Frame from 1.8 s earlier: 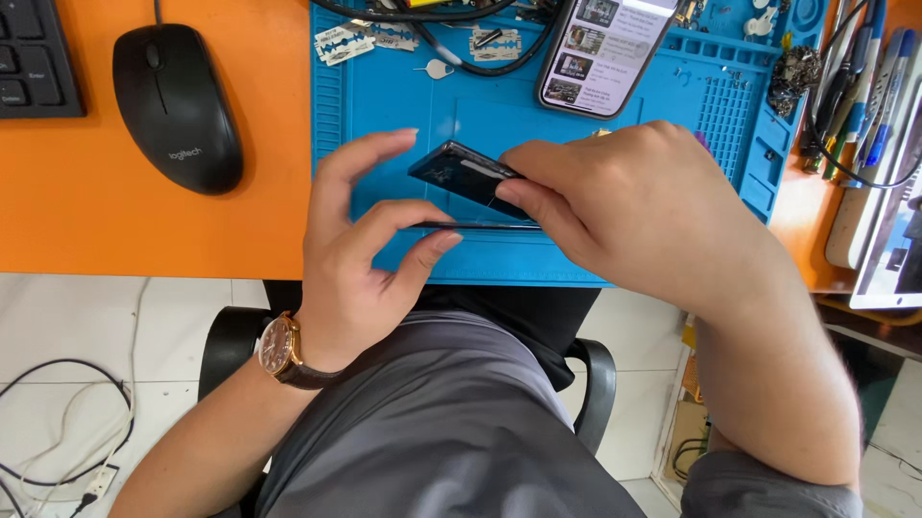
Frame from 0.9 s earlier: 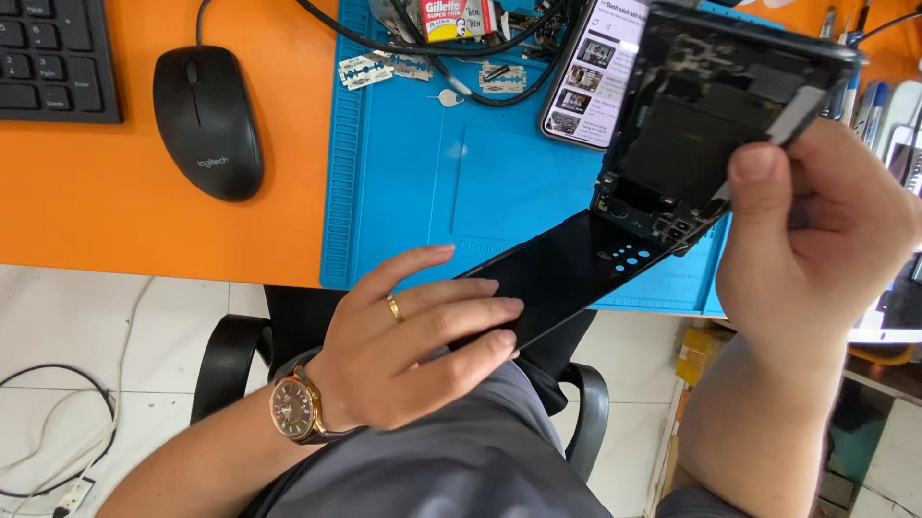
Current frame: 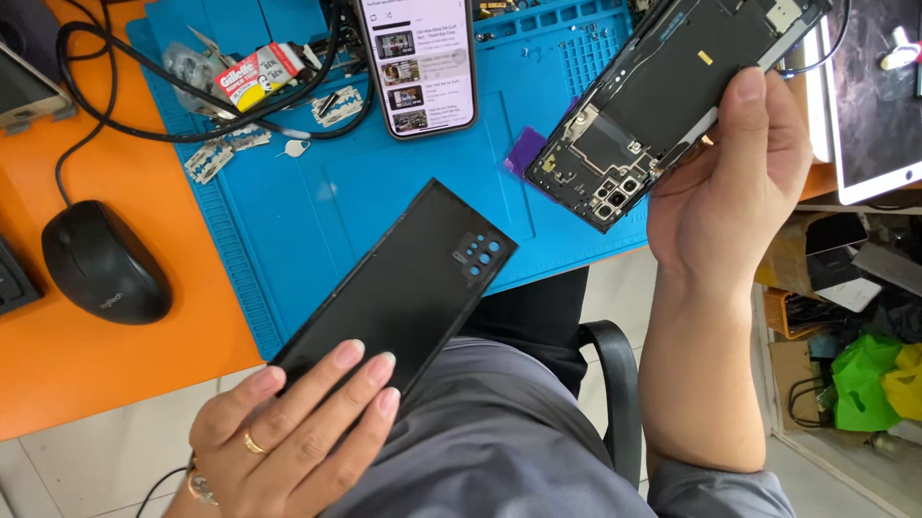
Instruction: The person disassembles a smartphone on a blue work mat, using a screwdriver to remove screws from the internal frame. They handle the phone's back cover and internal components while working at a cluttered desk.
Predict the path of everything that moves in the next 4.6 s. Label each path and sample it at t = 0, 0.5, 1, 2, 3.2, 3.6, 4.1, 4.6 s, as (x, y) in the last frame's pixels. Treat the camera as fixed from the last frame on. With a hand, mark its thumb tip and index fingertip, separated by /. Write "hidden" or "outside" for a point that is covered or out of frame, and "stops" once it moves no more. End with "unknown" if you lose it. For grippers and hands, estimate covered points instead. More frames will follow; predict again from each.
opened smartphone body with exposed internals: (670, 94) (623, 121) (559, 159) (248, 225) (470, 230) (486, 214) (460, 161) (499, 194)
black phone back cover: (392, 302) (310, 240) (305, 228) (288, 220) stops
translucent pink-purple plastic sheet: (524, 152) (524, 152) (533, 156) (547, 160) (552, 137) (537, 141) (591, 149) (726, 265)
left hand: (374, 417)/(400, 399) (312, 324)/(325, 308) (286, 344)/(281, 284) (269, 259)/(245, 258) (492, 216)/(510, 183) (496, 204)/(528, 147) (462, 148)/(477, 94) (525, 186)/(502, 173)
right hand: (754, 81)/(709, 71) (692, 113)/(664, 80) (621, 170)/(594, 136) (547, 194)/(537, 122) (585, 148)/(581, 121) (575, 187)/(586, 155) (611, 176)/(616, 179) (725, 263)/(729, 262)

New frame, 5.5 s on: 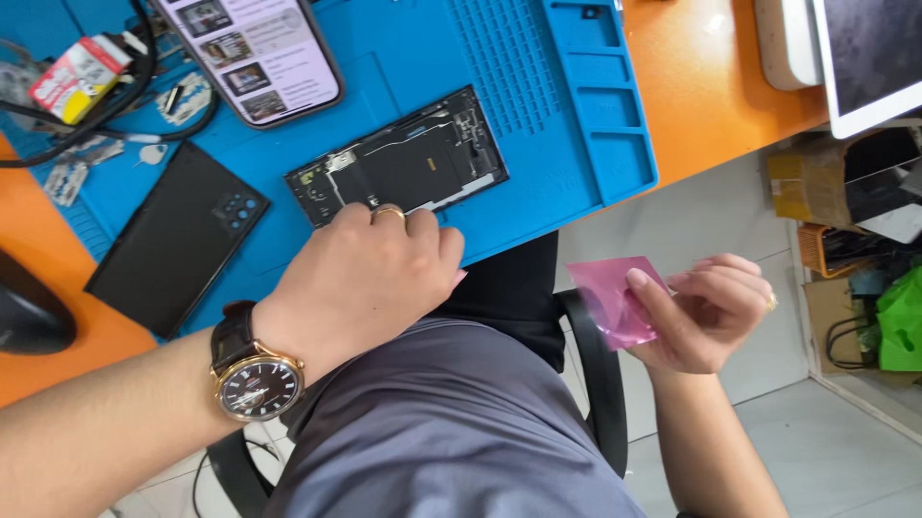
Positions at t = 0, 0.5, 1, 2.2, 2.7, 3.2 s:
left hand: (459, 248)/(405, 274) (425, 246)/(416, 291) (429, 232)/(430, 284) (183, 335)/(117, 287) unknown
right hand: (614, 296)/(636, 273) (499, 258)/(495, 244) (443, 286)/(509, 222) (491, 269)/(504, 223) (496, 296)/(489, 268) (453, 282)/(461, 270)

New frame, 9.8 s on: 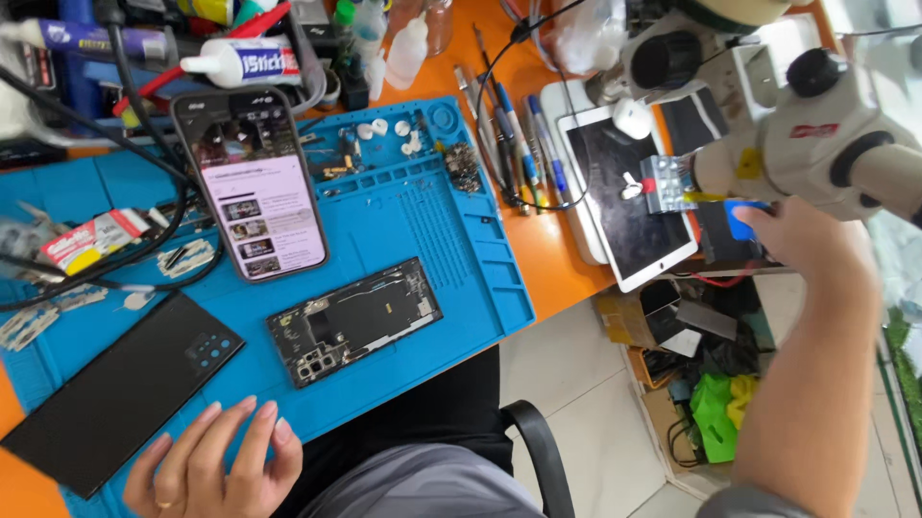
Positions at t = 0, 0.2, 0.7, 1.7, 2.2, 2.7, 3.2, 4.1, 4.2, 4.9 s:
opened smartphone body with exposed internals: (354, 322) (354, 322) (354, 322) (354, 322) (378, 303) (385, 309) (377, 470) stops
blue electric screwdriver tool: (746, 219) (755, 308) (512, 460) (448, 475) (472, 443) (534, 385) (494, 386) (477, 352) (473, 353) (452, 356)
left hand: (277, 421)/(269, 415) (286, 430)/(282, 420) (431, 513)/(429, 420) (392, 354)/(386, 317) (413, 319)/(394, 251) (403, 320)/(383, 301) (360, 444)/(341, 489) (348, 429)/(358, 461) (347, 430)/(359, 461) (353, 431)/(349, 473)
right hand: (736, 203)/(769, 174) (757, 317)/(752, 317) (513, 514)/(487, 471) outside/(418, 493) (462, 476)/(442, 448) (526, 406)/(501, 385) (474, 423)/(484, 366) (450, 396)/(465, 352) (447, 398)/(463, 353) (426, 405)/(449, 363)

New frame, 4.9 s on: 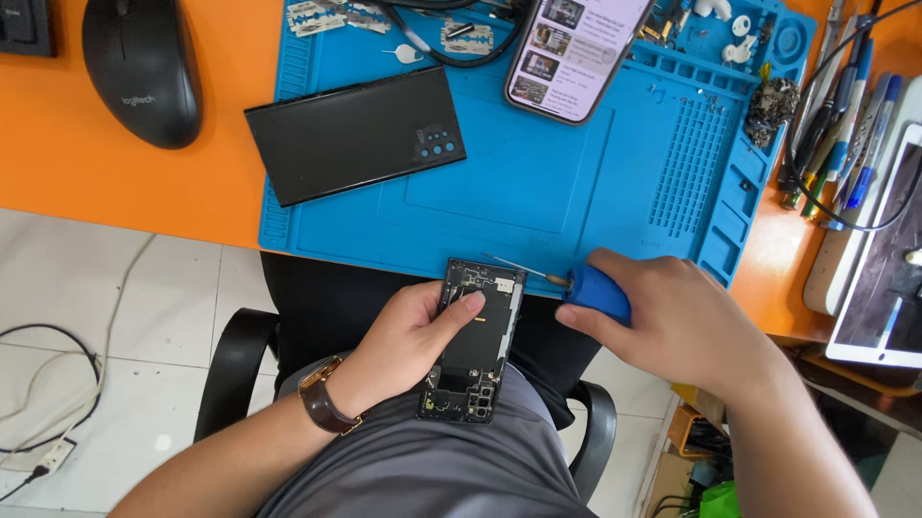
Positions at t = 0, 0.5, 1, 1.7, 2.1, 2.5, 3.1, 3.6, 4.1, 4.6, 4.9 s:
opened smartphone body with exposed internals: (473, 340) (628, 286) (552, 220) (591, 226) (563, 231) stops
blue electric screwdriver tool: (598, 292) (773, 376) (596, 405) (663, 467) (568, 427) outside outside outside outside (473, 436) (465, 395)
left hand: (479, 297)/(451, 330) (646, 299)/(632, 265) (614, 204)/(595, 163) (658, 241)/(637, 216) (579, 350)/(577, 385) outside outside outside outside (387, 430)/(440, 465) (408, 298)/(497, 309)
right hand: (559, 318)/(593, 297) (793, 410)/(709, 338) (599, 425)/(555, 396) (717, 493)/(583, 438) (572, 413)/(509, 386) outside/(484, 464) outside/(491, 405) outside/(573, 460) outside/(506, 457) (423, 501)/(431, 418) (465, 416)/(433, 348)

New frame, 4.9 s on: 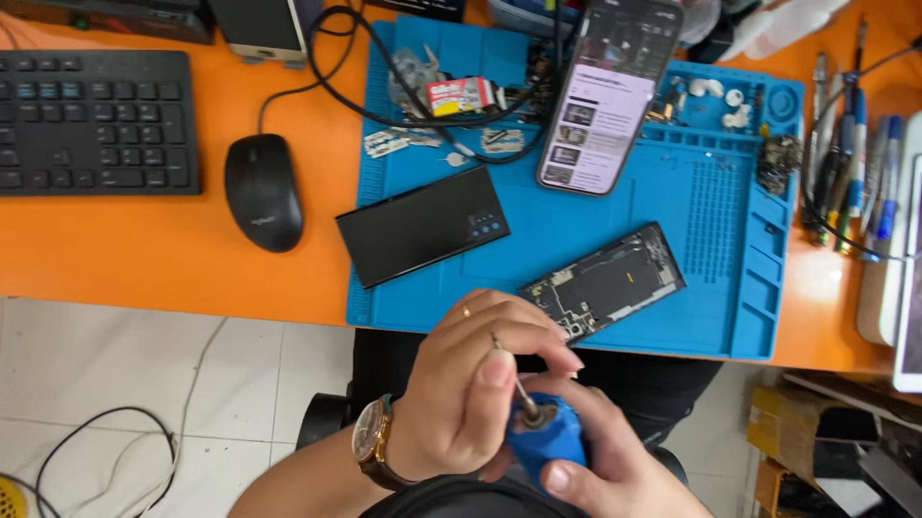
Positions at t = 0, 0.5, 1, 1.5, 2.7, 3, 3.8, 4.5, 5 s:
blue electric screwdriver tool: (547, 439) (568, 421) (533, 450) (772, 427) (727, 345) (725, 340) (736, 379) (735, 355) (730, 355)
left hand: (505, 357)/(568, 363) (543, 310)/(562, 361) (404, 264)/(452, 300) (507, 444)/(523, 448) (423, 361)/(450, 356) (375, 346)/(437, 371) (589, 379)/(607, 301) (588, 345)/(603, 297) (586, 342)/(601, 299)
right hand: (548, 459)/(508, 402) (509, 431)/(512, 347) (508, 479)/(501, 426) (729, 443)/(715, 396) (693, 338)/(707, 309) (702, 346)/(715, 309) (709, 370)/(737, 374) (707, 350)/(735, 358) (705, 346)/(727, 342)

